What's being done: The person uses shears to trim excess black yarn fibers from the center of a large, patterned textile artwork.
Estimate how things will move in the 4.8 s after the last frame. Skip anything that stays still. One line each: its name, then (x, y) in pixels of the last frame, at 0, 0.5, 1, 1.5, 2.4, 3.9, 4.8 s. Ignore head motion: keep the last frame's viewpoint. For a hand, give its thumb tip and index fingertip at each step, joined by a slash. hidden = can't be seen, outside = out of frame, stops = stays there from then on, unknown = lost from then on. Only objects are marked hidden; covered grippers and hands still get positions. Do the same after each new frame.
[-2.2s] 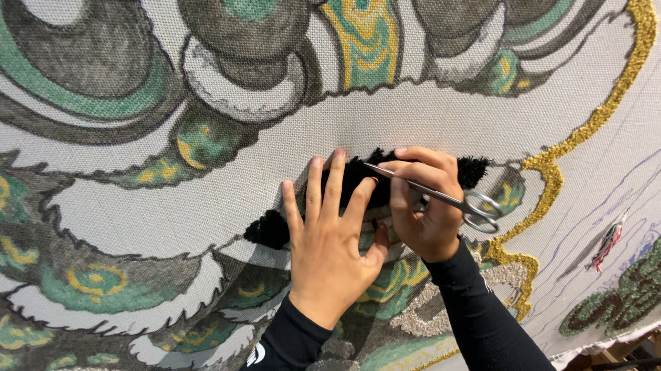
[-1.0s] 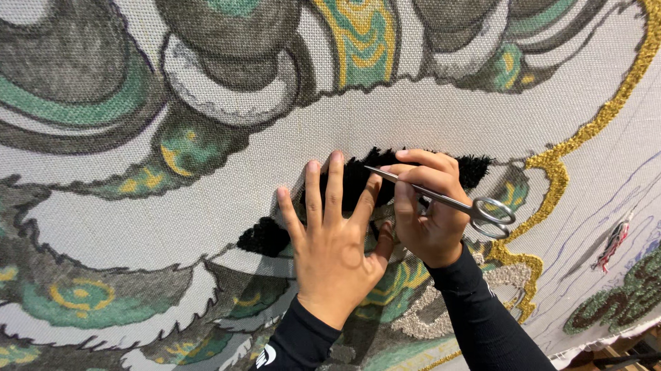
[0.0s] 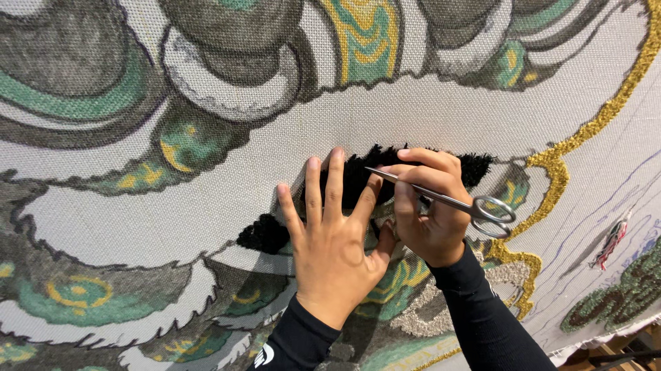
small silver scissors: (442, 198) (425, 195) (436, 198) (436, 198) (430, 193) (435, 196) (429, 192)
right hand: (405, 175)/(405, 174) (385, 177)/(387, 172) (399, 178)/(403, 175) (397, 177)/(402, 174) (390, 175)/(393, 170) (396, 176)/(399, 173) (391, 175)/(390, 169)

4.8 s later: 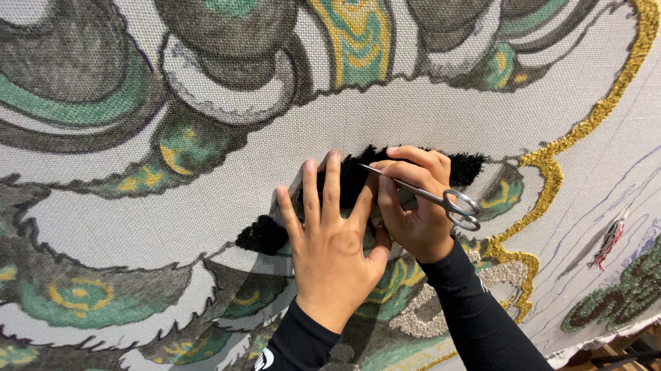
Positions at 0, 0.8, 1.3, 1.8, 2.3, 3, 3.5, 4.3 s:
right hand: (386, 176)/(385, 170) (395, 176)/(398, 173) (392, 177)/(392, 172) (382, 175)/(378, 170) (391, 174)/(393, 172) (393, 175)/(394, 172) (394, 173)/(393, 169) (385, 178)/(386, 174)

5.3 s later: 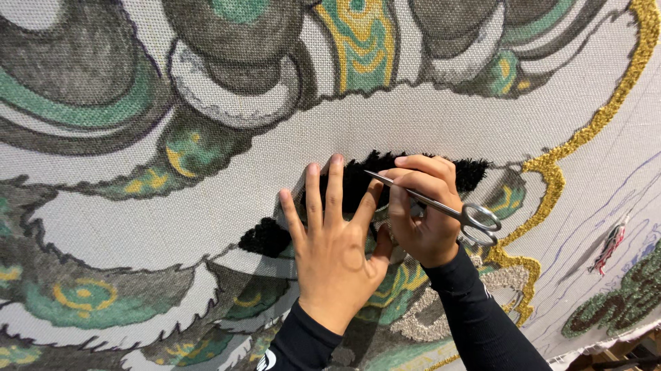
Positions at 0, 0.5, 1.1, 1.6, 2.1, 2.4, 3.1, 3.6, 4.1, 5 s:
right hand: (397, 182)/(401, 180) (393, 181)/(397, 177) (400, 181)/(406, 176) (396, 179)/(399, 176) (392, 179)/(397, 174) (388, 177)/(386, 173) (393, 180)/(394, 175) (390, 180)/(387, 171) (391, 178)/(394, 173) (396, 179)/(400, 174)

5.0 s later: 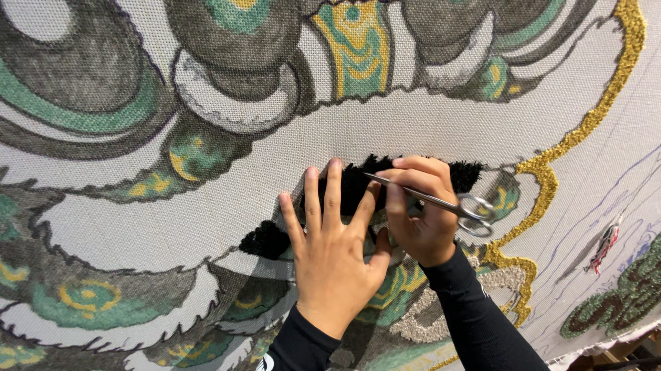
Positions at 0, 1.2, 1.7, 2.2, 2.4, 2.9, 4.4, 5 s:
small silver scissors: (432, 199) (427, 207) (410, 202) (423, 204) (410, 204) (423, 205) (437, 203) (421, 201)
left hand: (382, 245)/(374, 182) (381, 247)/(371, 187) (375, 250)/(360, 188) (377, 248)/(363, 188) (371, 251)/(360, 186) (374, 251)/(359, 185) (363, 234)/(354, 181) (357, 220)/(348, 169)
right hand: (393, 180)/(396, 176) (390, 187)/(392, 185) (375, 182)/(375, 180) (385, 186)/(389, 184) (376, 186)/(377, 181) (387, 187)/(389, 184) (399, 186)/(400, 182) (382, 182)/(383, 180)

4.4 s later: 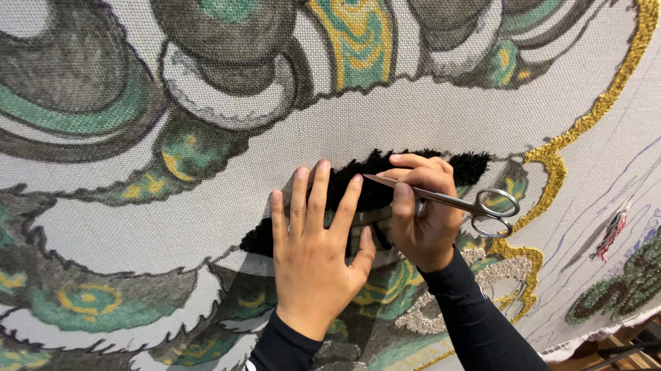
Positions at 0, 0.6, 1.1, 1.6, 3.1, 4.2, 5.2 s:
small silver scissors: (442, 198) (426, 196) (433, 202) (415, 198) (417, 203) (422, 205) (426, 200)
left hand: (366, 232)/(355, 177) (359, 217)/(348, 165) (360, 182)/(350, 146) (361, 181)/(351, 144) (362, 188)/(352, 145) stops
right hand: (402, 181)/(403, 177) (384, 177)/(385, 176) (393, 184)/(399, 179) (380, 177)/(381, 175) (381, 179)/(383, 175) (382, 180)/(385, 177) (387, 178)/(390, 177)

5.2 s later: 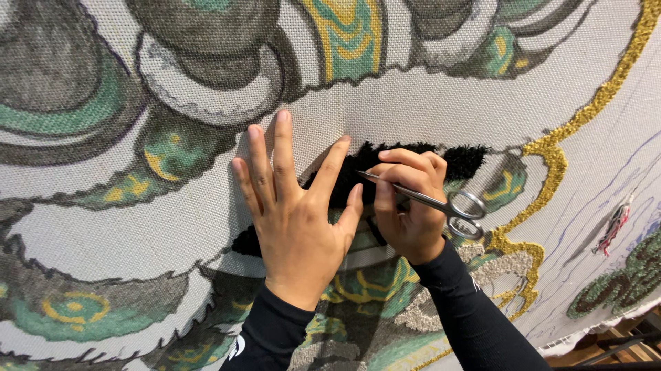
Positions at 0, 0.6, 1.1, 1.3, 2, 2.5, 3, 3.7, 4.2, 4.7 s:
small silver scissors: (424, 199) (421, 196) (433, 205) (431, 201) (435, 201) (436, 202) (414, 193) (412, 195) (428, 197) (426, 205)
right hand: (383, 176)/(386, 175) (381, 176)/(384, 172) (396, 182)/(401, 181) (390, 178)/(396, 177) (392, 178)/(398, 176) (396, 180)/(399, 179) (378, 175)/(377, 170) (374, 175)/(375, 172) (385, 178)/(389, 176) (385, 177)/(387, 176)

